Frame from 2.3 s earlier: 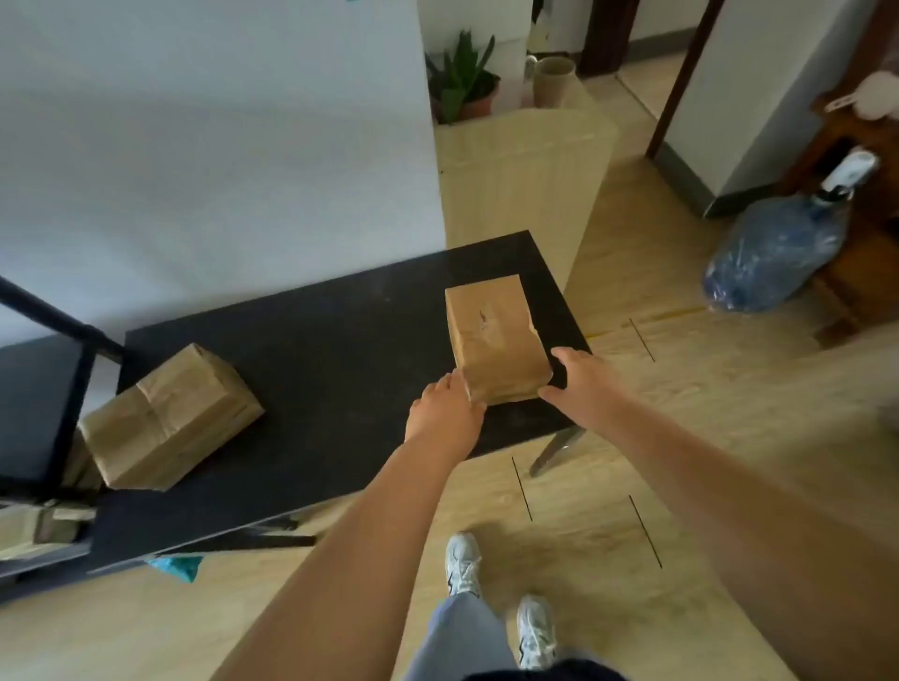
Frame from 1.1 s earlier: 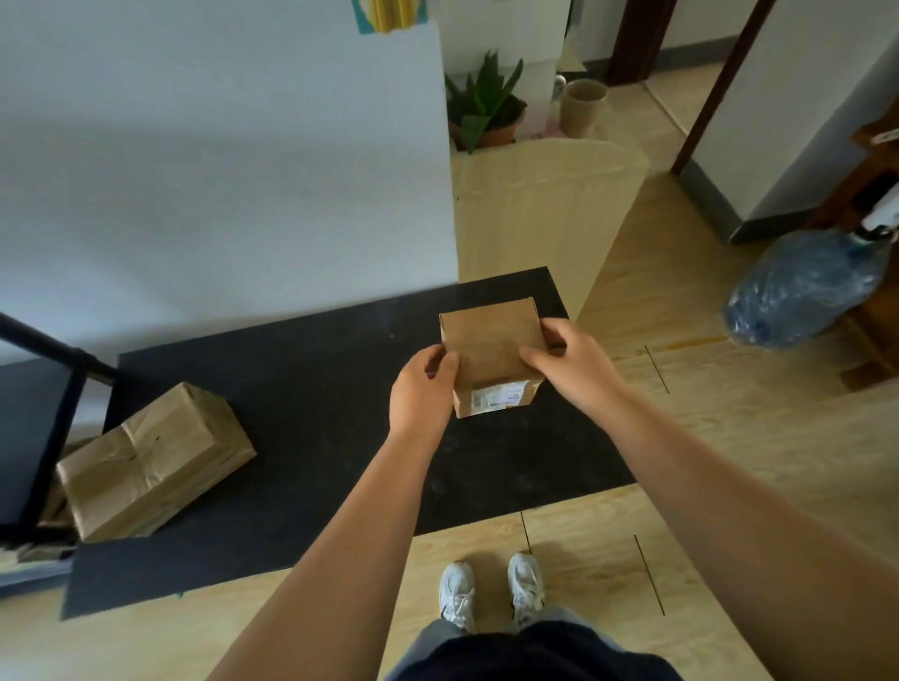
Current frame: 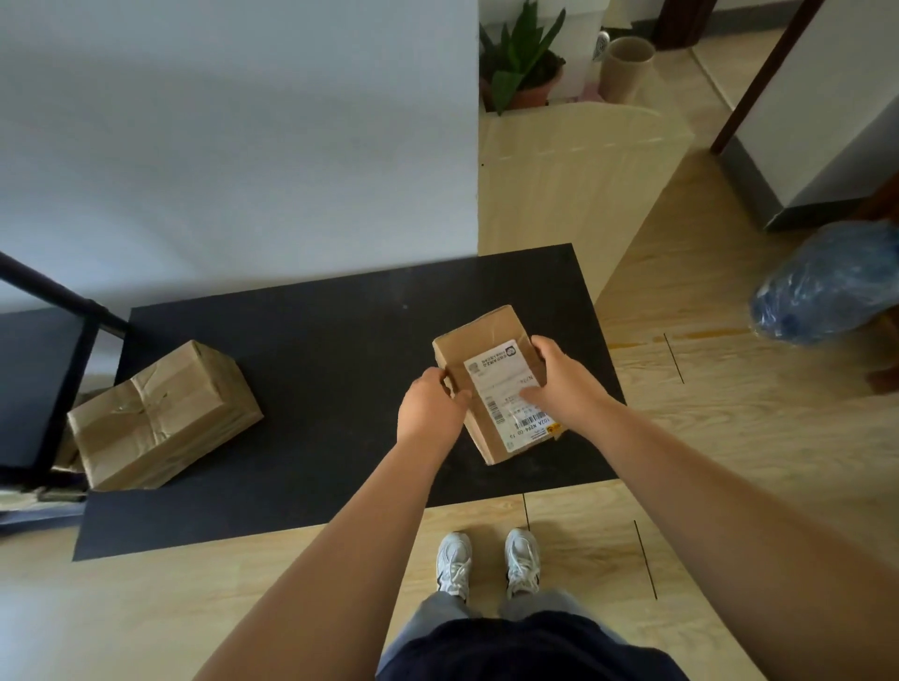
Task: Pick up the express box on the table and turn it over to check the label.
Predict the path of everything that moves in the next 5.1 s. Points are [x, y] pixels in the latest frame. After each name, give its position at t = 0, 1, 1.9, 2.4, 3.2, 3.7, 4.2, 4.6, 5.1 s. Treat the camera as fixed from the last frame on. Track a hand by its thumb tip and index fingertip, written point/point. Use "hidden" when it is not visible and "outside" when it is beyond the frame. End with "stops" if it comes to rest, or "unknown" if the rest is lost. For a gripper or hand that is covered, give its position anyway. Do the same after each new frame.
brown cardboard box with shipping label N294: [497, 383] [504, 366] [498, 382] [500, 384] [499, 286] [499, 276] [491, 291] [497, 294] [507, 277]
left hand: [467, 385]/[449, 371] [486, 389]/[467, 367] [469, 381]/[442, 380] [469, 381]/[453, 388] [434, 274]/[411, 247] [422, 288]/[397, 231] [405, 274]/[402, 238] [414, 248]/[413, 257] [412, 233]/[420, 244]
right hand: [520, 389]/[534, 335] [541, 376]/[576, 347] [516, 384]/[535, 379] [523, 385]/[538, 381] [558, 284]/[556, 257] [567, 300]/[575, 249] [569, 284]/[546, 229] [574, 273]/[544, 251] [603, 254]/[565, 234]

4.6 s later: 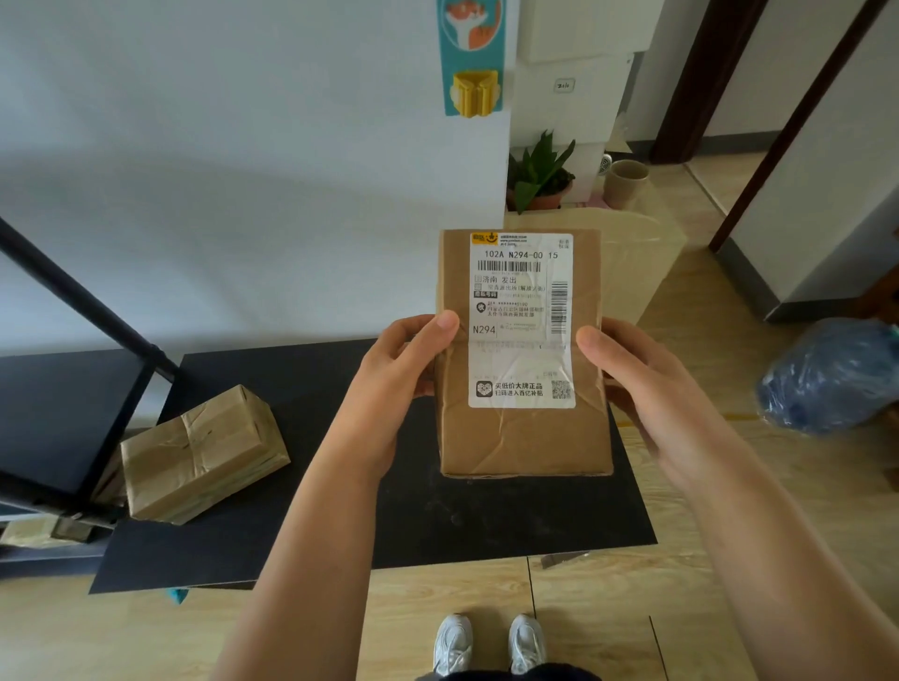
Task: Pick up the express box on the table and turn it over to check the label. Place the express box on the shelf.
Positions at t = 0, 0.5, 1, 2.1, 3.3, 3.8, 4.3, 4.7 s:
brown cardboard box with shipping label N294: [523, 352] [533, 340] [557, 300] [468, 371] outside outside outside outside
left hand: [463, 314]/[454, 323] [464, 304]/[461, 313] [448, 260]/[459, 267] [421, 355]/[397, 332] outside outside outside outside
right hand: [581, 340]/[558, 324] [602, 327]/[575, 312] [637, 293]/[599, 261] [533, 337]/[522, 316] outside outside outside outside

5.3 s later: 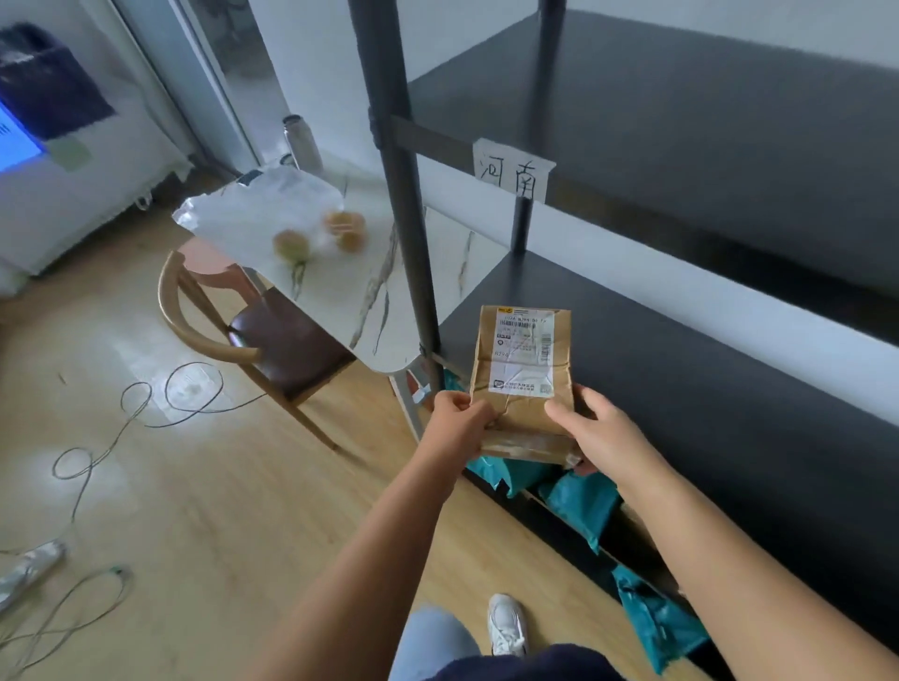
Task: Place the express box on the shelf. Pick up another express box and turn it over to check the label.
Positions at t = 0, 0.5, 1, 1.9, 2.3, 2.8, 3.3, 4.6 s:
brown cardboard box with shipping label N294: [523, 381] [504, 318] [508, 288] [560, 341] hidden hidden hidden hidden
left hand: [496, 410]/[483, 402] [482, 345]/[477, 333] [476, 325]/[479, 299] outside outside outside outside outside
right hand: [549, 396]/[556, 381] [522, 370]/[552, 371] [516, 357]/[560, 345] outside outside outside unknown

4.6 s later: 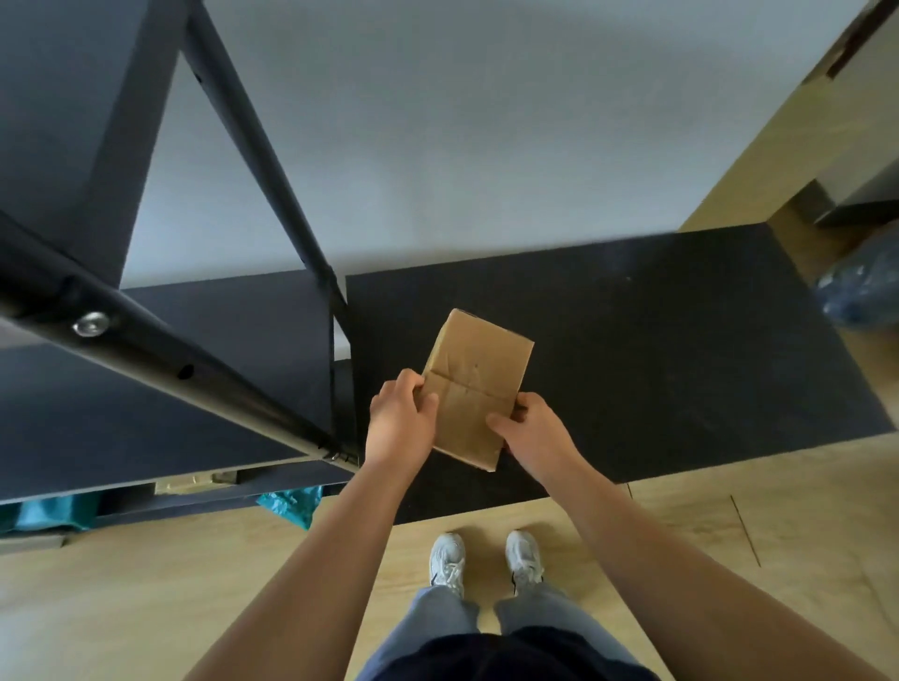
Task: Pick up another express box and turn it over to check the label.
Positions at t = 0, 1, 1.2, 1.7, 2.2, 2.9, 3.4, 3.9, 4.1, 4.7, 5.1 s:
brown cardboard box with shipping label G155: [475, 388] [529, 386] [504, 384] [496, 384] [525, 388] [531, 350] [566, 230] [609, 195] [628, 195] [625, 223] [586, 293]
left hand: [430, 388]/[426, 382] [489, 414]/[488, 393] [465, 408]/[468, 388] [505, 423]/[455, 390] [504, 410]/[471, 384] [512, 359]/[490, 350] [534, 270]/[506, 253] [600, 246]/[512, 186] [615, 263]/[516, 173] [620, 258]/[531, 221] [581, 375]/[496, 312]
right hand: [490, 413]/[510, 395] [560, 406]/[560, 387] [548, 401]/[547, 373] [548, 403]/[553, 372] [573, 389]/[582, 379] [561, 358]/[571, 354] [620, 264]/[621, 253] [710, 255]/[708, 207] [752, 287]/[749, 206] [780, 272]/[708, 213] [731, 346]/[669, 266]

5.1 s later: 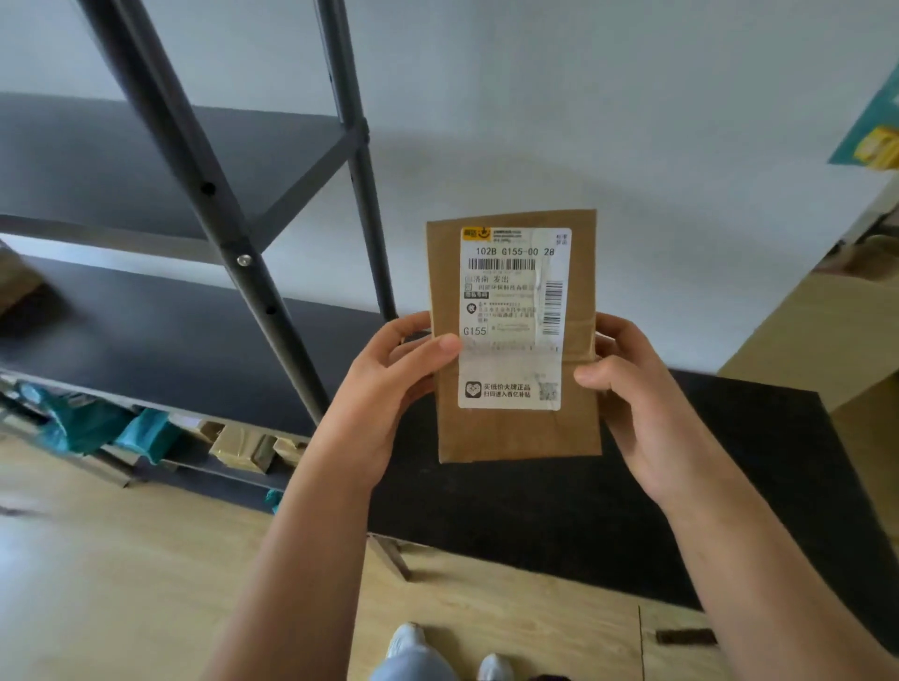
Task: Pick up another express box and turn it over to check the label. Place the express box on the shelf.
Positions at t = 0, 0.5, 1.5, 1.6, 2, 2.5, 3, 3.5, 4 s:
brown cardboard box with shipping label G155: [515, 337] [346, 426] outside outside outside outside outside outside outside
left hand: [456, 349]/[448, 327] [261, 463]/[283, 408] outside outside outside outside outside outside outside
right hand: [573, 375]/[562, 326] [407, 468]/[405, 397] outside outside outside outside outside outside outside

